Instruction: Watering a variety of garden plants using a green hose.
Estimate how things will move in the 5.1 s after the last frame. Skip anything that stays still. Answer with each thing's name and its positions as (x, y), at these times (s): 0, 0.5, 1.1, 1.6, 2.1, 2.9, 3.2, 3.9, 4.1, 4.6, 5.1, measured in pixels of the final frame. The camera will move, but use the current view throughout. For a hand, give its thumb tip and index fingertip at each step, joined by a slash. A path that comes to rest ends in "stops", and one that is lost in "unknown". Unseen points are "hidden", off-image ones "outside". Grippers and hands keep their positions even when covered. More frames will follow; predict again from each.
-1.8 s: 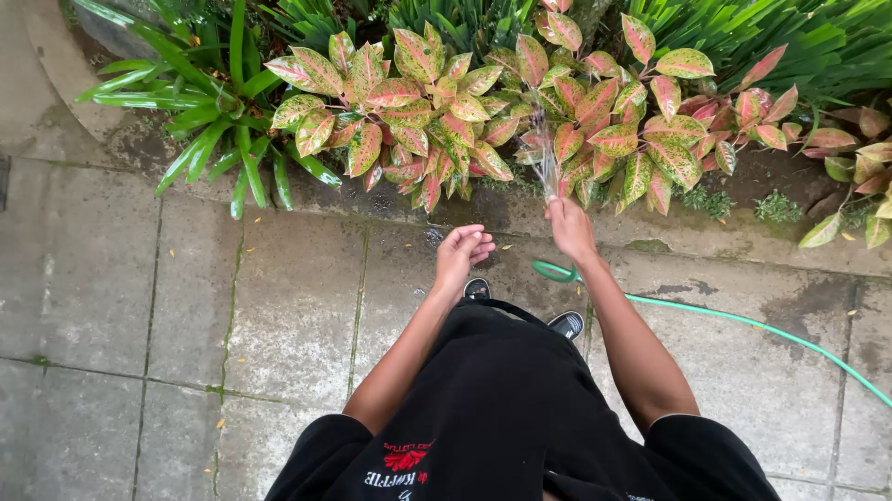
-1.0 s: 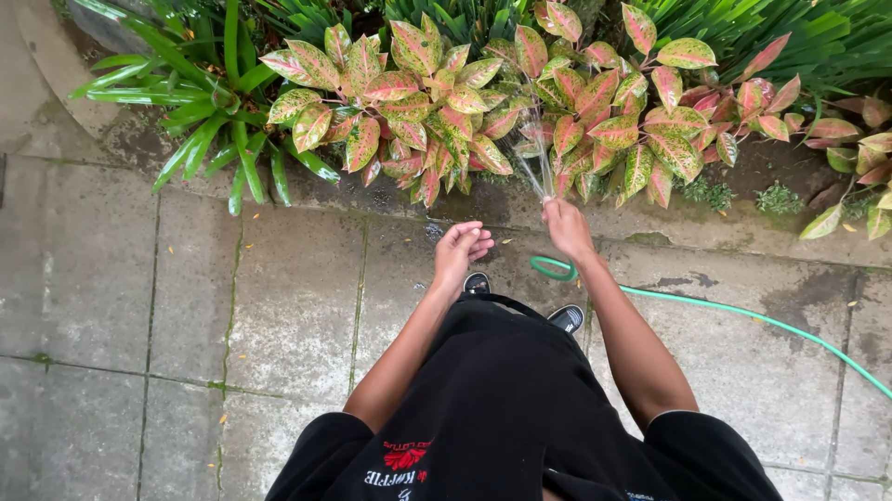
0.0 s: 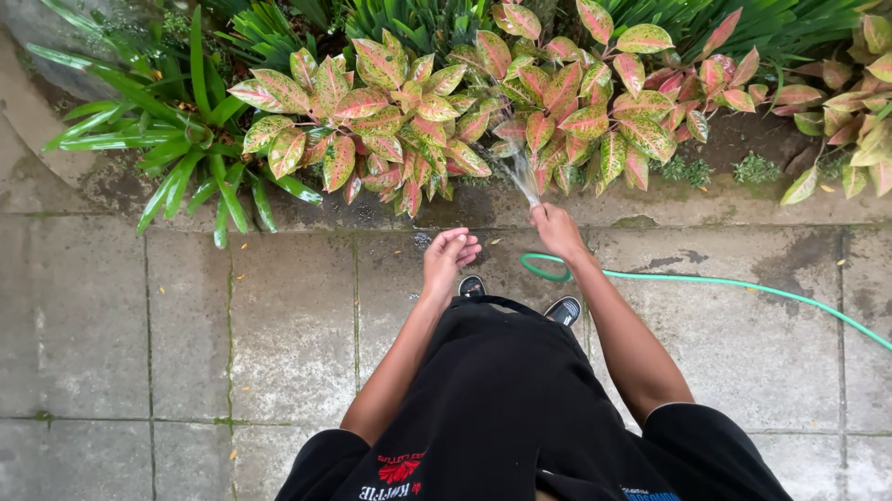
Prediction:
green garden hose: (649, 277) (656, 275) (751, 293) (788, 294) (786, 287) (762, 268) (745, 271) (752, 268) (757, 270) (752, 269) (740, 256)
left hand: (461, 236)/(466, 231) (477, 235)/(484, 229) (537, 237)/(543, 233) (576, 242)/(579, 239) (593, 243)/(597, 239) (603, 238)/(608, 235) (601, 239)/(606, 235) (614, 233)/(619, 229) (613, 231)/(617, 226) (587, 223)/(592, 218) (574, 214)/(579, 208)
right hand: (535, 205)/(536, 219) (578, 211)/(568, 228) (634, 237)/(616, 247) (671, 247)/(647, 258) (676, 247)/(654, 257) (666, 248)/(649, 262) (654, 247)/(638, 262) (661, 223)/(648, 240) (677, 214)/(660, 231) (682, 184)/(662, 205) (635, 175)/(625, 197)

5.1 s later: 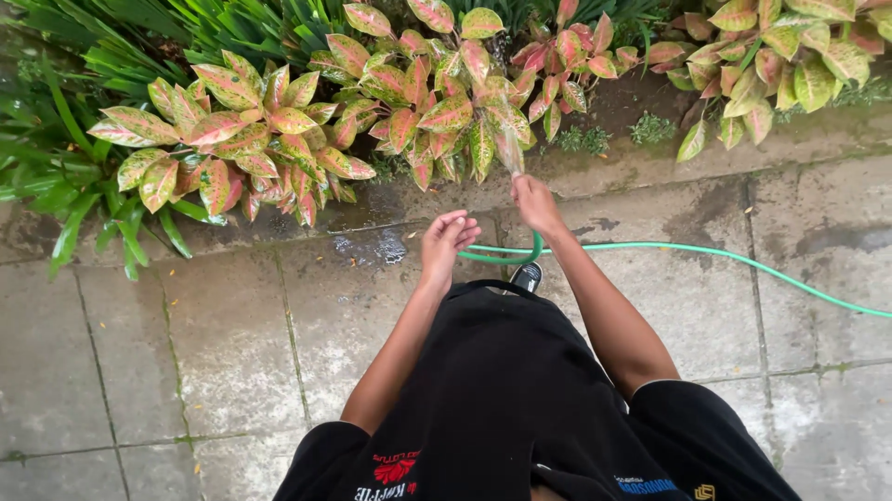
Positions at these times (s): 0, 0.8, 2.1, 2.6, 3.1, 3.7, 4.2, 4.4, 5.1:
green garden hose: (622, 245) (615, 250) (598, 245) (589, 252) (602, 248) (673, 252) (685, 262) (677, 267) (686, 274)
left hand: (459, 220)/(465, 213) (439, 228)/(445, 221) (429, 231)/(434, 224) (417, 237)/(423, 228) (423, 242)/(429, 234) (493, 236)/(500, 230) (511, 242)/(517, 237) (512, 242)/(518, 236) (537, 253)/(544, 248)
right hand: (518, 174)/(514, 195) (496, 171)/(496, 193) (497, 176)/(496, 197) (462, 189)/(466, 209) (518, 185)/(514, 204) (601, 203)/(589, 220) (611, 208)/(599, 227) (612, 213)/(601, 232) (619, 212)/(608, 232)

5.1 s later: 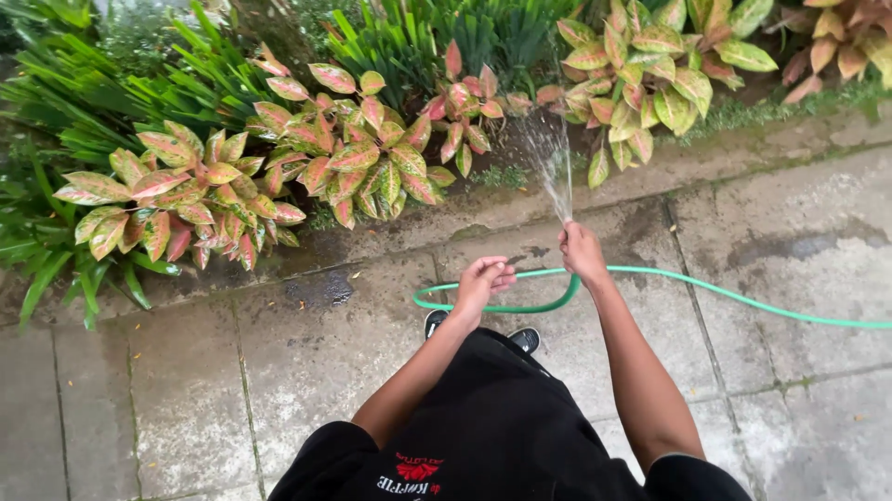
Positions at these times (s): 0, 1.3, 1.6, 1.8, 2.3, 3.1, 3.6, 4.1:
green garden hose: (634, 270) (698, 293) (732, 317) (748, 321) (617, 288) (609, 279) (606, 275) (591, 268)
left hand: (499, 264)/(505, 259) (551, 235)/(556, 231) (551, 226)/(557, 222) (539, 223)/(543, 218) (505, 231)/(509, 225) (492, 234)/(495, 228) (470, 244)/(474, 236) (484, 233)/(489, 227)
right hand: (569, 220)/(562, 240) (600, 199)/(596, 222) (604, 189)/(604, 208) (576, 178)/(578, 195) (531, 179)/(536, 196) (499, 166)/(509, 182) (547, 155)/(551, 176) (541, 176)/(544, 195)

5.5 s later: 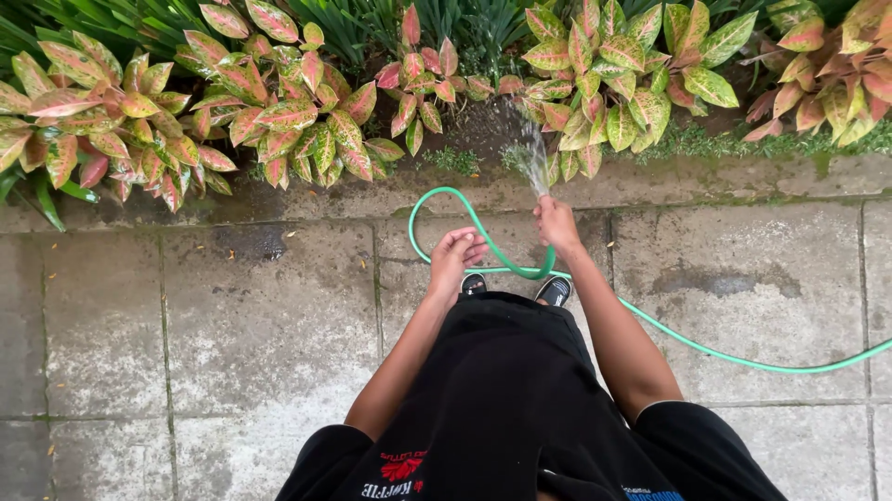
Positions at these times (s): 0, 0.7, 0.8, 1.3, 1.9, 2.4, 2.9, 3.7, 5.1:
green garden hose: (630, 308) (634, 306) (633, 304) (608, 285) (649, 302) (623, 289) (611, 282) (544, 264) (543, 266)
right hand: (543, 195)/(537, 213) (558, 203)/(550, 221) (559, 203)/(551, 223) (634, 199)/(618, 213) (587, 204)/(577, 221) (549, 206)/(543, 225) (526, 202)/(525, 218) (502, 194)/(510, 201) (492, 178)/(501, 188)

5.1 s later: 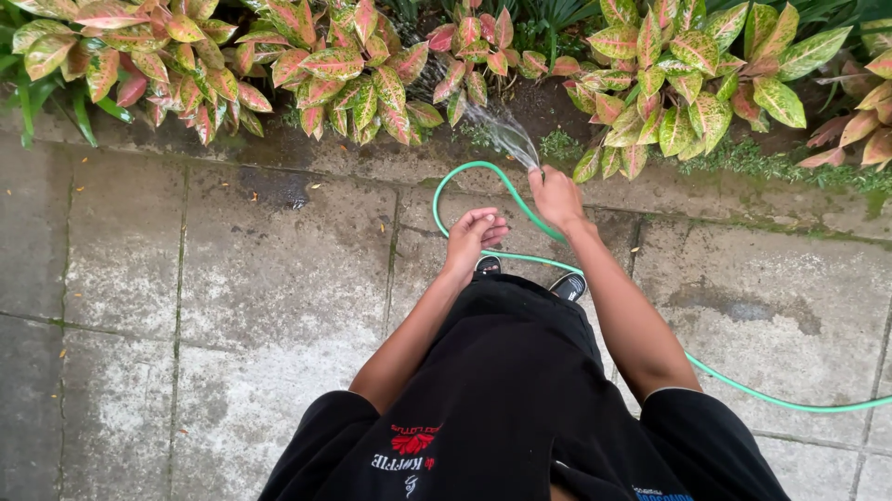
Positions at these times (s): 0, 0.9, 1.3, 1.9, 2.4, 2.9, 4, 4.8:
green garden hose: (569, 267) (569, 270) (571, 272) (569, 272) (568, 273) (568, 274) (568, 274) (635, 320)
right hand: (534, 169)/(540, 180) (532, 156)/(534, 172) (528, 155)/(532, 170) (526, 156)/(530, 171) (520, 159)/(526, 171) (520, 157)/(527, 170) (540, 172)/(544, 184) (557, 201)/(556, 217)

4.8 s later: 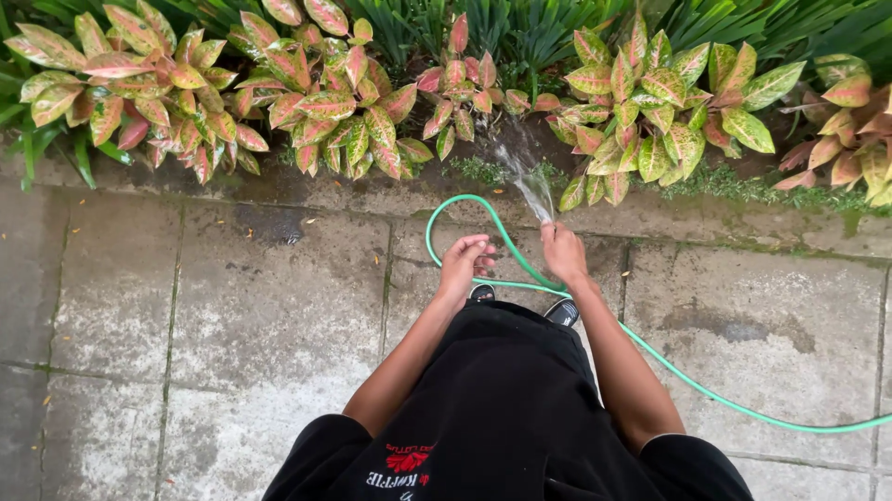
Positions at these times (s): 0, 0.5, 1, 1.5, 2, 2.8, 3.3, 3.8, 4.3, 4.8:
green garden hose: (630, 334) (641, 342) (669, 348) (689, 377) (674, 368) (682, 383) (678, 401) (711, 429) (704, 452) (709, 444)
left hand: (481, 244)/(486, 238) (491, 251)/(497, 246) (510, 253)/(516, 248) (552, 265)/(558, 261) (581, 279)/(587, 275) (637, 290)/(642, 288) (657, 275)/(662, 273) (694, 268)/(701, 266) (646, 256)/(652, 252) (586, 270)/(589, 264)
right hand: (548, 221)/(547, 236) (600, 247)/(589, 259) (645, 259)/(626, 271) (677, 266)/(654, 278) (729, 281)/(707, 291) (733, 267)/(711, 283) (728, 265)/(707, 278) (776, 283)/(750, 296) (714, 274)/(702, 292) (642, 254)/(640, 269)

